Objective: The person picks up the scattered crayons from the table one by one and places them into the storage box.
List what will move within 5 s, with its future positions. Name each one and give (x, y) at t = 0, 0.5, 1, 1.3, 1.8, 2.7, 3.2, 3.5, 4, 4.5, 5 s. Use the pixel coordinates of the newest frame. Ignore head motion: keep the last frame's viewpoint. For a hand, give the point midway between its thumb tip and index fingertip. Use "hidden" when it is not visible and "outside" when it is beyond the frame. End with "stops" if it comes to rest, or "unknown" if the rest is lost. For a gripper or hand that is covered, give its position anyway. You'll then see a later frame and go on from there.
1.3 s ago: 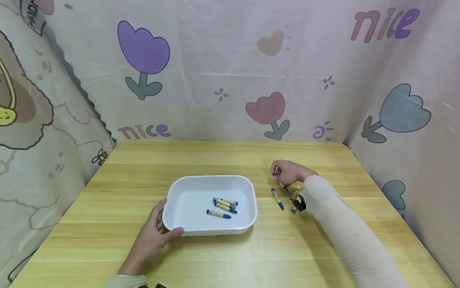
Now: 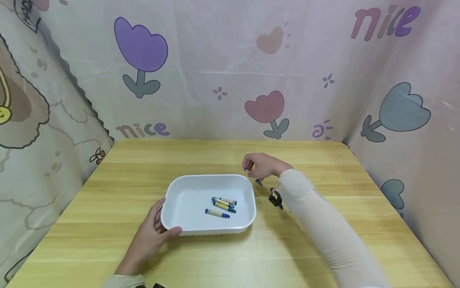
dark gray crayon with yellow wrapper: (254, 177) (242, 178) (230, 181) (221, 187) (213, 196) (206, 207) stops
right hand: (241, 174) (229, 176) (216, 180) (206, 186) (200, 196) (202, 188) (220, 172) (235, 168) (258, 180) (267, 192) (266, 185)

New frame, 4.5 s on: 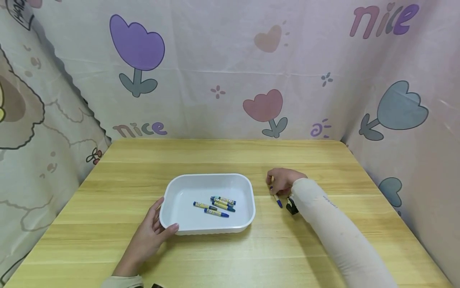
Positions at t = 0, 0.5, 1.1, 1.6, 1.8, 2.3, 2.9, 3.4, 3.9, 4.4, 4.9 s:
blue crayon with yellow wrapper: (277, 198) (274, 191) (267, 180) (256, 177) (251, 176) (239, 178) (225, 185) (214, 195) (208, 200) stops
right hand: (266, 191) (265, 185) (256, 174) (244, 171) (239, 171) (225, 174) (210, 182) (200, 194) (194, 198) (197, 196) (211, 182)

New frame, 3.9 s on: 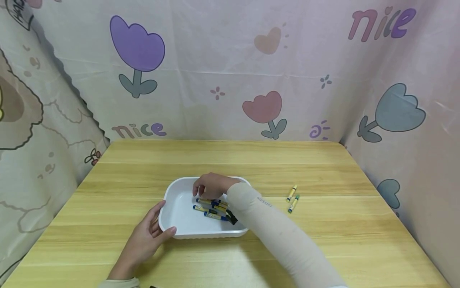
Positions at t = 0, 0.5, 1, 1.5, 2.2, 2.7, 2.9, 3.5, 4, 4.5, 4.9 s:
yellow crayon: (292, 194) (292, 194) (292, 194) (292, 194) (292, 194) (292, 194) (292, 195) (294, 194) (293, 185) (280, 176) (268, 173)
right hand: (194, 199) (196, 197) (211, 183) (237, 172) (276, 180) (288, 187) (290, 189) (289, 189) (285, 178) (270, 169) (258, 169)

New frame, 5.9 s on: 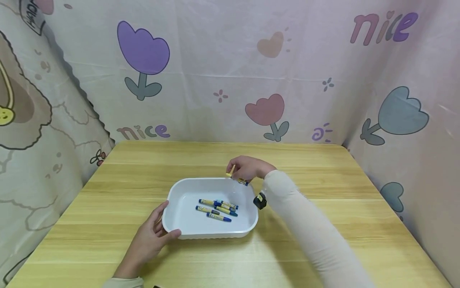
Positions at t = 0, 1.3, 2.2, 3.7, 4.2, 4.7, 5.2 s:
yellow crayon: (237, 179) (220, 199) stops
green crayon with yellow wrapper: (297, 207) (297, 207) (297, 207) (297, 207) (298, 207) (297, 197) (285, 184)
right hand: (225, 178) (207, 197) (225, 182) (293, 199) (292, 200) (289, 188) (276, 177)

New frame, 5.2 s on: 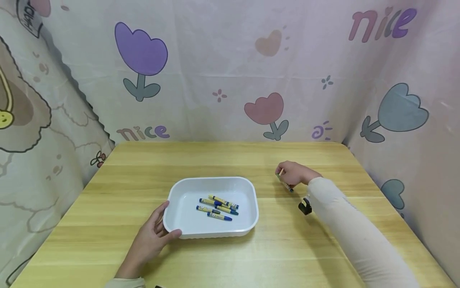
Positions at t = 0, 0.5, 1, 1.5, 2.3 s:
green crayon with yellow wrapper: (285, 183) (270, 174) (252, 176) (235, 182) (226, 192)
right hand: (276, 176) (259, 170) (240, 172) (222, 181) (212, 194)

